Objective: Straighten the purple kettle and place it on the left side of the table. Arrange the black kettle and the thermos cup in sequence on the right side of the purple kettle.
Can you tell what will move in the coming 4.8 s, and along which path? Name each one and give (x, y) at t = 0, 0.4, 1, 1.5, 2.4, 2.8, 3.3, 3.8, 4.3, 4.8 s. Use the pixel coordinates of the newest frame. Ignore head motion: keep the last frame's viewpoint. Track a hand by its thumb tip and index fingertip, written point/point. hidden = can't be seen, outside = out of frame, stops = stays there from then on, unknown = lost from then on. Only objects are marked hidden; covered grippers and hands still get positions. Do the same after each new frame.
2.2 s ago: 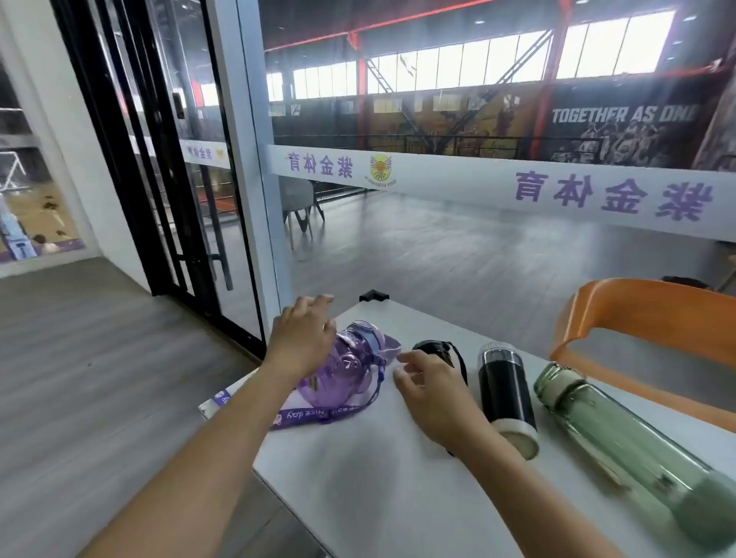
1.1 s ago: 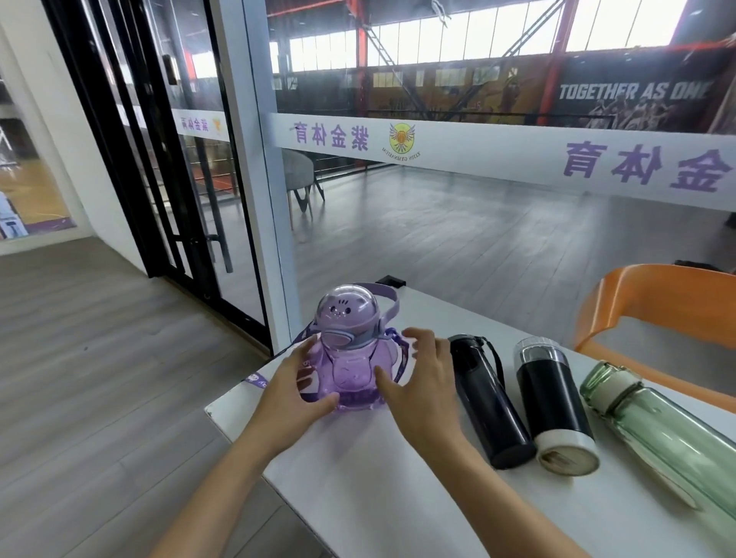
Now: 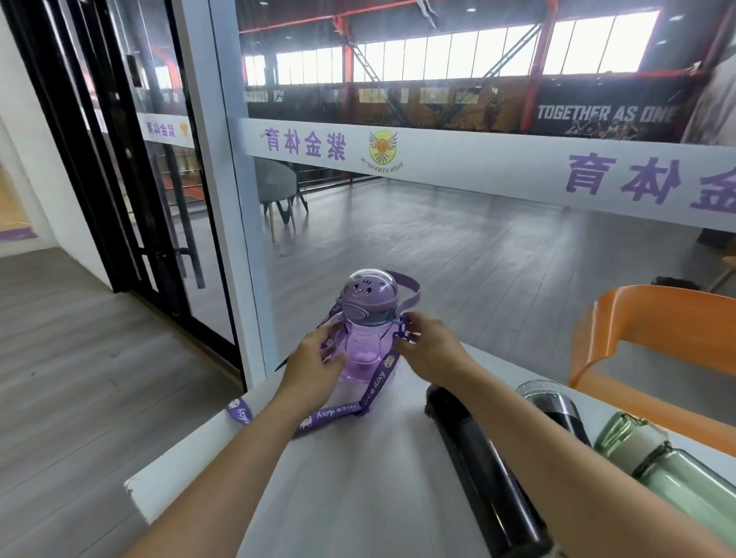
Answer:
purple bottle with lanyard: (368, 330) (388, 313) stops
smoky black bottle with wrist strap: (489, 474) (489, 474) (489, 474) (491, 479) (472, 330) stops
black thermos cup with silver band: (554, 412) (554, 412) (554, 412) (554, 412) (554, 412) (554, 412) (569, 470) (558, 444) (563, 401) (559, 366)
left hand: (345, 353)/(344, 321) (364, 329)/(367, 304) (376, 361)/(380, 337) (499, 463)/(451, 439) (470, 361)/(450, 331) (466, 367)/(432, 330) (572, 473)/(550, 462) (567, 507)/(532, 442) (565, 451)/(546, 399) (561, 409)/(539, 365)
right hand: (394, 343)/(393, 327) (410, 329)/(412, 307) (431, 342)/(441, 321) (416, 369)/(445, 380) (470, 311)/(482, 271) (488, 297)/(514, 255) (589, 464)/(607, 487) (579, 492)/(575, 453) (573, 427)/(597, 386) (566, 379)/(594, 351)

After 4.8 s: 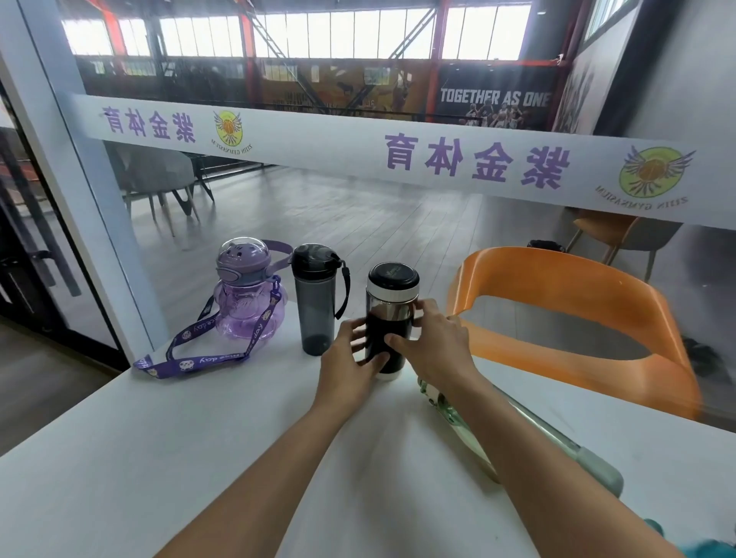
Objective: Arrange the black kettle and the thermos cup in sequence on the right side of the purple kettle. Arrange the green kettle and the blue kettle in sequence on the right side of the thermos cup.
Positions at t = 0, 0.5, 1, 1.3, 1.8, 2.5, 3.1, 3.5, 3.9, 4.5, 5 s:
green translucent bottle: (535, 435) (511, 436) (548, 401) (560, 387) (519, 349) (502, 334) stops
teal blue bottle: (707, 550) (707, 550) (707, 550) (707, 550) (707, 550) (707, 550) outside (682, 529) (667, 447) (633, 410) (631, 411)
left hand: (387, 356)/(371, 322) (452, 435)/(462, 432) (519, 421)/(517, 364) (535, 420)/(534, 359) (488, 395)/(493, 334) (474, 397)/(477, 337) outside/(568, 541) outside/(615, 502) (628, 490)/(641, 445) (614, 472)/(610, 423) outside
right hand: (388, 330)/(414, 304) (489, 453)/(510, 411) (523, 424)/(541, 371) (534, 423)/(550, 366) (496, 386)/(520, 339) (492, 374)/(518, 330) outside/(651, 540) outside/(685, 524) (644, 467)/(663, 444) (659, 449)/(691, 409) outside

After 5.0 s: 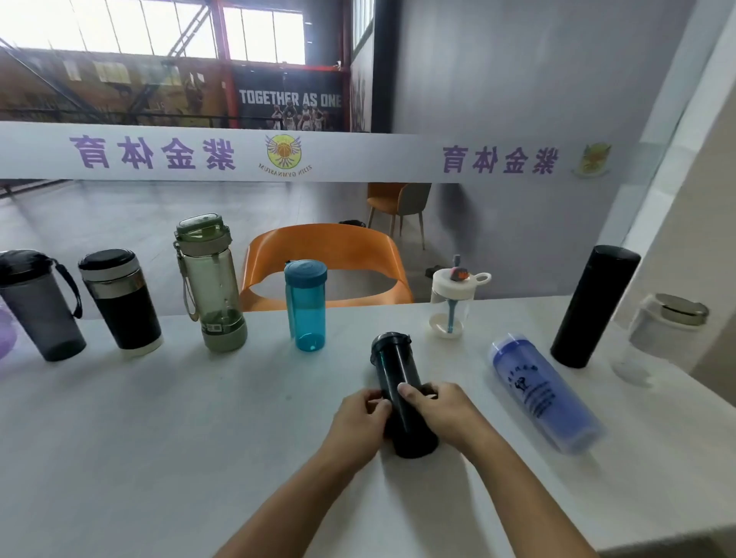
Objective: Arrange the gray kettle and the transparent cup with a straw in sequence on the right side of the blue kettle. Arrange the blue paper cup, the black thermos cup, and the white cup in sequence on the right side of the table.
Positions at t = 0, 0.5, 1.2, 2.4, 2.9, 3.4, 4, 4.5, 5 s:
gray bottle with black lid: (403, 394) (403, 336) (383, 295) stops
blue printed tumbler with white lid: (543, 392) (543, 392) (543, 392) (543, 392) (521, 363) (535, 358) (541, 334) (517, 305) (512, 295)
left hand: (383, 405)/(396, 401) (390, 358)/(385, 332) (372, 336)/(360, 305) (396, 347)/(392, 325) (457, 372)/(458, 353) (516, 378)/(525, 348) (526, 379)/(523, 332) (504, 349)/(501, 308) (510, 335)/(497, 303)
right hand: (399, 385)/(409, 403) (400, 360)/(410, 331) (410, 319)/(426, 297) (429, 321)/(467, 306) (508, 371)/(535, 345) (524, 364)/(552, 336) (527, 365)/(546, 345) (502, 331)/(518, 316) (501, 320)/(510, 308)

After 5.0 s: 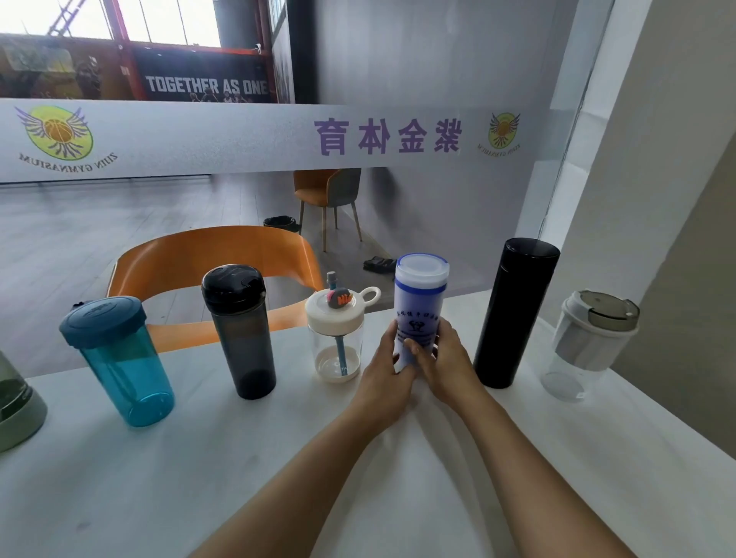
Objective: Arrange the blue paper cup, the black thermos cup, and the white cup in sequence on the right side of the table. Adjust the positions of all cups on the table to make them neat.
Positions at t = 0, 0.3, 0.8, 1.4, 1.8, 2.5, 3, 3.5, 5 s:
teal blue bottle: (122, 361) (122, 361) (122, 361) (122, 361) (122, 361) (122, 361) (122, 361) (122, 361) (79, 354)
gray bottle with black lid: (243, 331) (243, 331) (243, 331) (243, 331) (243, 331) (243, 331) (243, 331) (243, 331) (175, 330)
tall black thermos: (515, 313) (515, 313) (513, 312) (485, 283) stops
clear cup with white sleeve: (587, 344) (587, 344) (587, 344) (587, 344) (587, 344) (566, 322) (534, 291) (530, 297) (530, 297)
left hand: (415, 366)/(401, 321) (419, 390)/(413, 351) (465, 435)/(463, 401) (464, 432)/(463, 396) (464, 432)/(464, 398) (463, 433)/(467, 396) (465, 432)/(467, 395) (365, 405)/(361, 381) (124, 383)/(71, 379)
right hand: (408, 342)/(420, 323) (442, 371)/(453, 350) (484, 368)/(517, 343) (466, 334)/(492, 317) (498, 390)/(506, 369) (541, 355)/(574, 338) (517, 323)/(545, 310) (430, 356)/(436, 351) (155, 384)/(192, 356)

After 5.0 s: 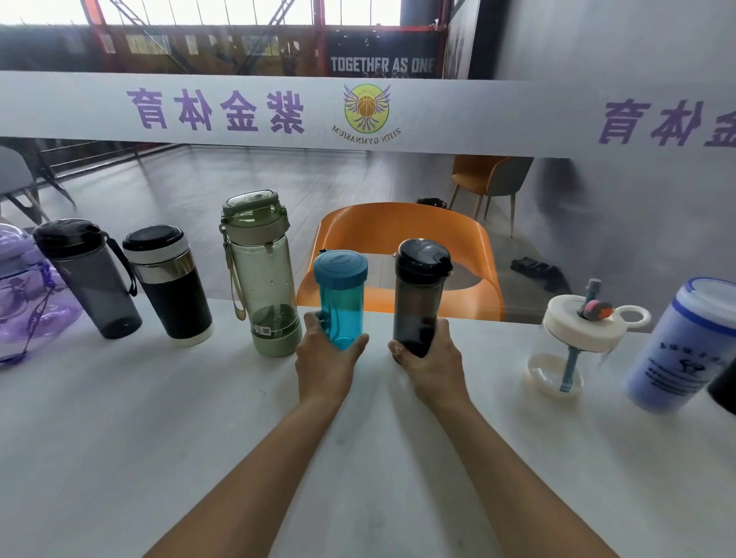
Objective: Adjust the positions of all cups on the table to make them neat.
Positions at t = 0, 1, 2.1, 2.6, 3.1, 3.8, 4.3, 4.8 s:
transparent cup with straw: (573, 345) (581, 345) (481, 320) stops
blue printed tumbler with white lid: (684, 345) (684, 345) (684, 345) (684, 345) (693, 349) (564, 314) stops
tall black thermos: (726, 389) (726, 389) (726, 389) (726, 389) (726, 389) (726, 389) (726, 389) outside
left hand: (366, 333)/(330, 317) (453, 381)/(432, 354) (284, 319)/(244, 314) (350, 368)/(341, 350) (549, 433)/(553, 408) (534, 425)/(536, 408) (634, 440)/(637, 423) (640, 440)/(644, 421)
right hand: (391, 342)/(419, 325) (539, 373)/(603, 354) (452, 347)/(494, 331) (462, 365)/(503, 337) (640, 392)/(709, 387) (533, 365)/(562, 338) (722, 404)/outside (693, 367)/(732, 364)

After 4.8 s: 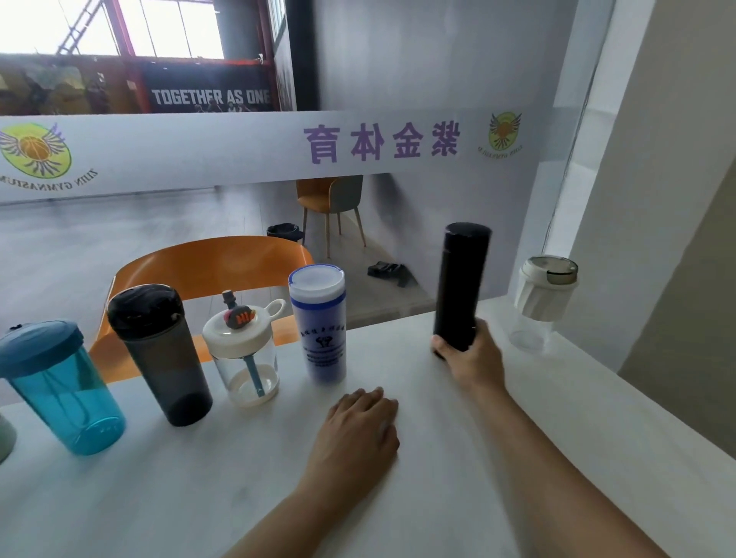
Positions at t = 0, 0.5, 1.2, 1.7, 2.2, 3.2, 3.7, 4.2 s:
tall black thermos: (460, 289) (395, 303) (395, 302) (395, 302) (408, 295) (417, 291) stops
clear cup with white sleeve: (542, 300) (542, 300) (542, 300) (481, 301) (498, 296) (485, 307) (485, 307) hidden
left hand: (391, 420)/(398, 400) (392, 422)/(399, 405) (479, 404)/(480, 377) (453, 386)/(451, 368) (419, 347)/(391, 325) (264, 453)/(257, 422) (135, 509)/(132, 470) (14, 542)/(20, 494)
right hand: (434, 337)/(461, 325) (388, 368)/(412, 334) (524, 334)/(580, 315) (462, 337)/(486, 319) (479, 327)/(503, 314) (314, 379)/(353, 340) (247, 406)/(294, 369) (223, 392)/(280, 358)

